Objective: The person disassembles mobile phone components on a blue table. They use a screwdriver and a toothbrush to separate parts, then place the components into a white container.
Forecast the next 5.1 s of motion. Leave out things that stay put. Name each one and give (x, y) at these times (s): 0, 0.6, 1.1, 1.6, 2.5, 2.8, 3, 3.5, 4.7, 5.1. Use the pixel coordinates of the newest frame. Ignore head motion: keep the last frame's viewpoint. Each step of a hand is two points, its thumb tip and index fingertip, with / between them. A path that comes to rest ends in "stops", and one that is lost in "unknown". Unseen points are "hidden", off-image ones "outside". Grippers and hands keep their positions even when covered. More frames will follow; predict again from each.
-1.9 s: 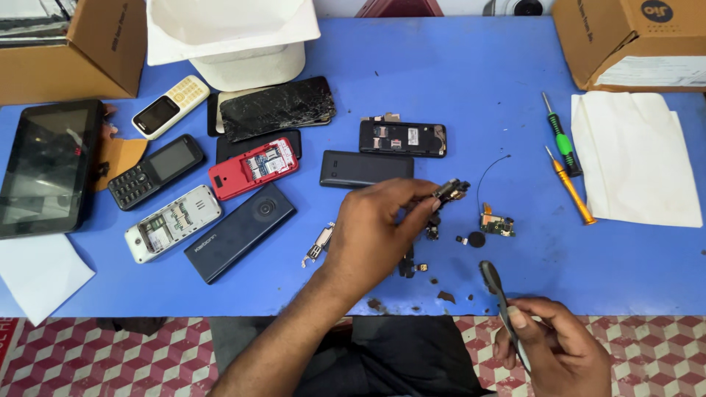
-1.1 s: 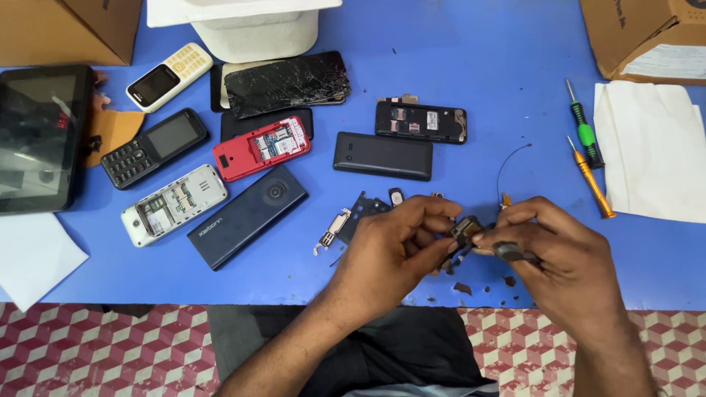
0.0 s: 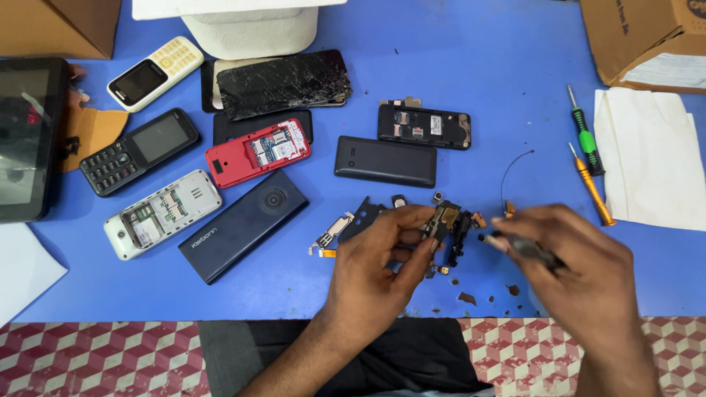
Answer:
grey and white toothbrush: (532, 250) (540, 287) (499, 259) (505, 252) (500, 257) (494, 260) (496, 258) (530, 253) (498, 318) (487, 334)
flat black phone module with orange marks: (442, 221) (434, 221) (423, 226) (422, 233) (417, 234) (417, 233) (417, 234) (421, 224) (461, 306) (463, 311)
left hand: (430, 243)/(428, 209) (425, 240)/(423, 205) (422, 247)/(420, 210) (422, 249)/(419, 215) (419, 250)/(417, 216) (420, 249)/(417, 215) (419, 248)/(418, 215) (414, 240)/(412, 210) (436, 338)/(455, 282) (434, 336)/(453, 281)
right hand: (507, 244)/(507, 219) (496, 269)/(501, 252) (474, 255)/(480, 244) (474, 255)/(480, 242) (475, 256)/(480, 245) (472, 256)/(477, 247) (475, 254)/(480, 245) (500, 256)/(505, 257) (500, 329)/(501, 308) (501, 334)/(500, 318)

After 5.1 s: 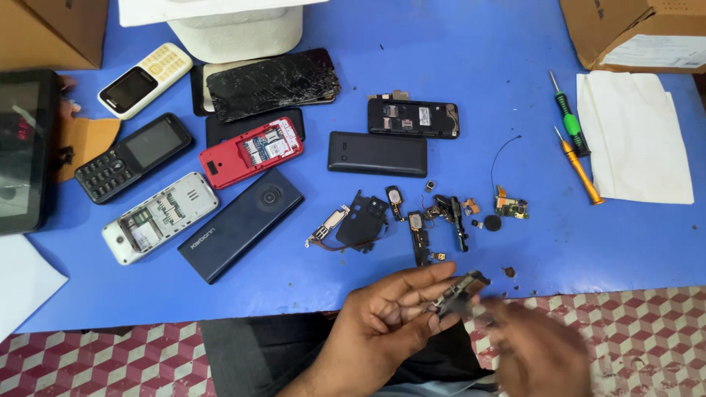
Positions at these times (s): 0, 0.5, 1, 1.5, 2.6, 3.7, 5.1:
grey and white toothbrush: (488, 318) (490, 311) (490, 295) (549, 292) (486, 300) (485, 299) hidden
flat black phone module with orange marks: (460, 294) (457, 288) (453, 280) (471, 307) (451, 278) (449, 274) (322, 201)
left hand: (433, 321)/(449, 267) (431, 318)/(444, 258) (428, 308)/(437, 241) (438, 308)/(463, 276) (420, 288)/(435, 269) (411, 278)/(422, 260) (314, 194)/(306, 182)
right hand: (501, 316)/(499, 301) (498, 316)/(492, 300) (499, 310)/(492, 291) (548, 312)/(533, 301) (492, 306)/(491, 296) (483, 302)/(487, 293) unknown

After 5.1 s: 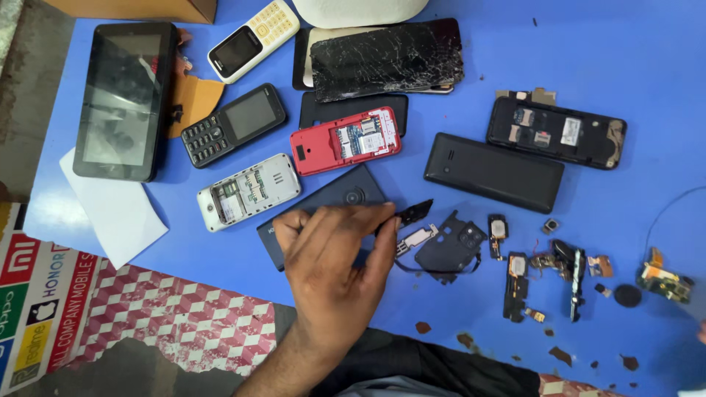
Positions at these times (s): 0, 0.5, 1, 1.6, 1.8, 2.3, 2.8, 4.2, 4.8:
flat black phone module with orange marks: (408, 215) (427, 210) (416, 212) stops
long black speaker module with gold plate: (577, 285) (577, 285) (577, 285) (577, 285) (584, 289) (523, 278) (528, 300) (487, 293) (501, 322)
left hand: (396, 221)/(388, 210) (408, 220)/(405, 202) (480, 284)/(482, 261) (597, 333)/(624, 236) (602, 339)/(625, 240) (553, 337)/(532, 244) (538, 373)/(508, 266) (487, 360)/(479, 265) (478, 387)/(493, 282)

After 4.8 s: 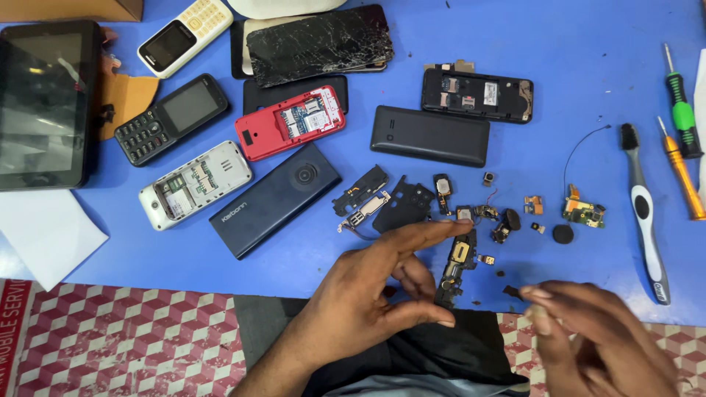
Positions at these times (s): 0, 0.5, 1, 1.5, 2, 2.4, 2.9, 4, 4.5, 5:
orange screwdriver: (682, 172) (682, 172) (682, 172) (682, 172) (682, 172) (682, 172) (682, 172) (682, 172) (682, 172) outside
long black speaker module with gold plate: (457, 267) (446, 267) (413, 233) (421, 222) (424, 225) (456, 243) (458, 259) (474, 265) (449, 269) (453, 264)
left hand: (448, 323)/(447, 223) (438, 315)/(442, 234) (426, 219)/(439, 181) (417, 209)/(429, 171) (429, 223)/(435, 179) (458, 286)/(461, 217) (457, 305)/(469, 228) (452, 314)/(456, 229) (453, 318)/(449, 223) (461, 310)/(451, 215)
right hand: (536, 311)/(544, 296) (457, 299)/(473, 271) (486, 288)/(476, 262) (478, 276)/(486, 243) (482, 263)/(493, 238) (488, 279)/(502, 258) (477, 276)/(486, 256) (490, 293)/(500, 268) outside outside

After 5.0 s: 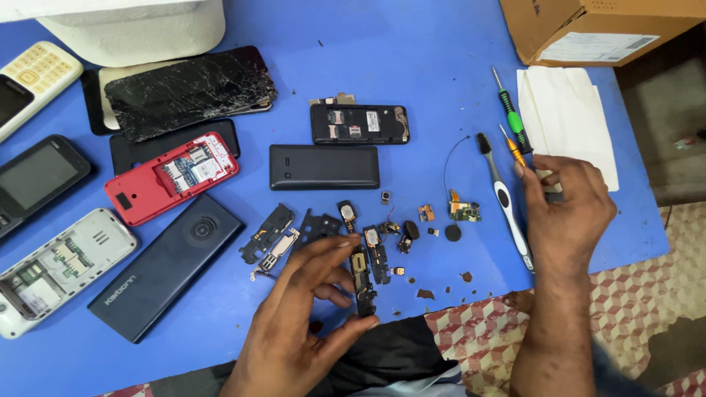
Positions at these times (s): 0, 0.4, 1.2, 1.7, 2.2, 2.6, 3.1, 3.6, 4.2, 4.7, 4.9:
orange screwdriver: (518, 158) (522, 161) (448, 335) (479, 304) (441, 317) (446, 323) (438, 321) (434, 318) (435, 324) (440, 309) (438, 310)
long black speaker module with gold plate: (362, 280) (359, 283) (383, 311) (392, 306) (373, 297) (366, 291) (362, 294) (363, 291) (362, 291) (363, 285) (363, 282)
left hand: (373, 323)/(345, 242) (375, 324)/(343, 244) (378, 312)/(349, 272) (373, 321)/(361, 287) (370, 320)/(360, 286) (366, 315)/(352, 288) (364, 317)/(354, 291) (355, 317)/(356, 293) stops
right hand: (522, 172)/(536, 165) (532, 172)/(533, 163) (412, 334)/(410, 294) (424, 305)/(422, 292) (441, 323)/(436, 291) (442, 333)/(439, 309) (433, 330)/(430, 308) (435, 330)/(423, 303) (411, 318)/(404, 295) (422, 304)/(422, 284) (416, 299)/(422, 281)

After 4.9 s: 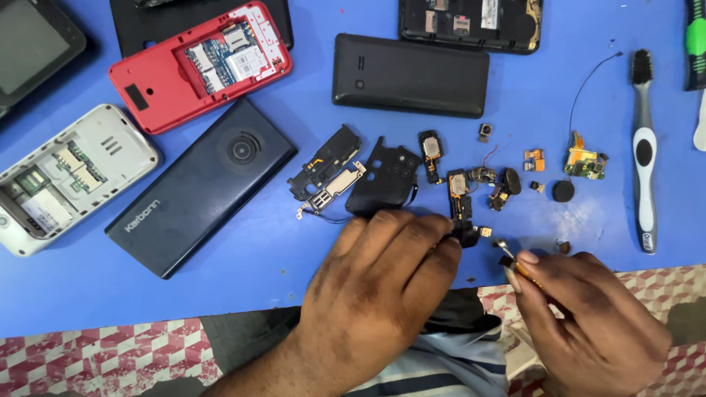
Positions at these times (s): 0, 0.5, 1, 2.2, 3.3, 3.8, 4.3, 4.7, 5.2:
orange screwdriver: (535, 281) (512, 279) (527, 273) (594, 250) (608, 277) (487, 296) (478, 318) (480, 309) (470, 314)
long black speaker module with gold plate: (463, 235) (438, 249) (460, 252) (468, 249) (461, 252) (455, 292) (456, 292) (459, 293) (450, 291)
left hand: (440, 275)/(447, 247) (478, 288)/(480, 237) (476, 279)/(479, 251) (495, 304)/(469, 263) (423, 282)/(449, 232) (447, 312)/(443, 266) (428, 281)/(445, 255) stops
right hand: (513, 264)/(535, 246) (510, 279)/(516, 264) (529, 274)/(544, 260) (536, 226)/(544, 215) (583, 266)/(568, 241) (493, 322)/(493, 289) (499, 347)/(490, 309) (491, 334)/(486, 296) (473, 317)/(471, 310)

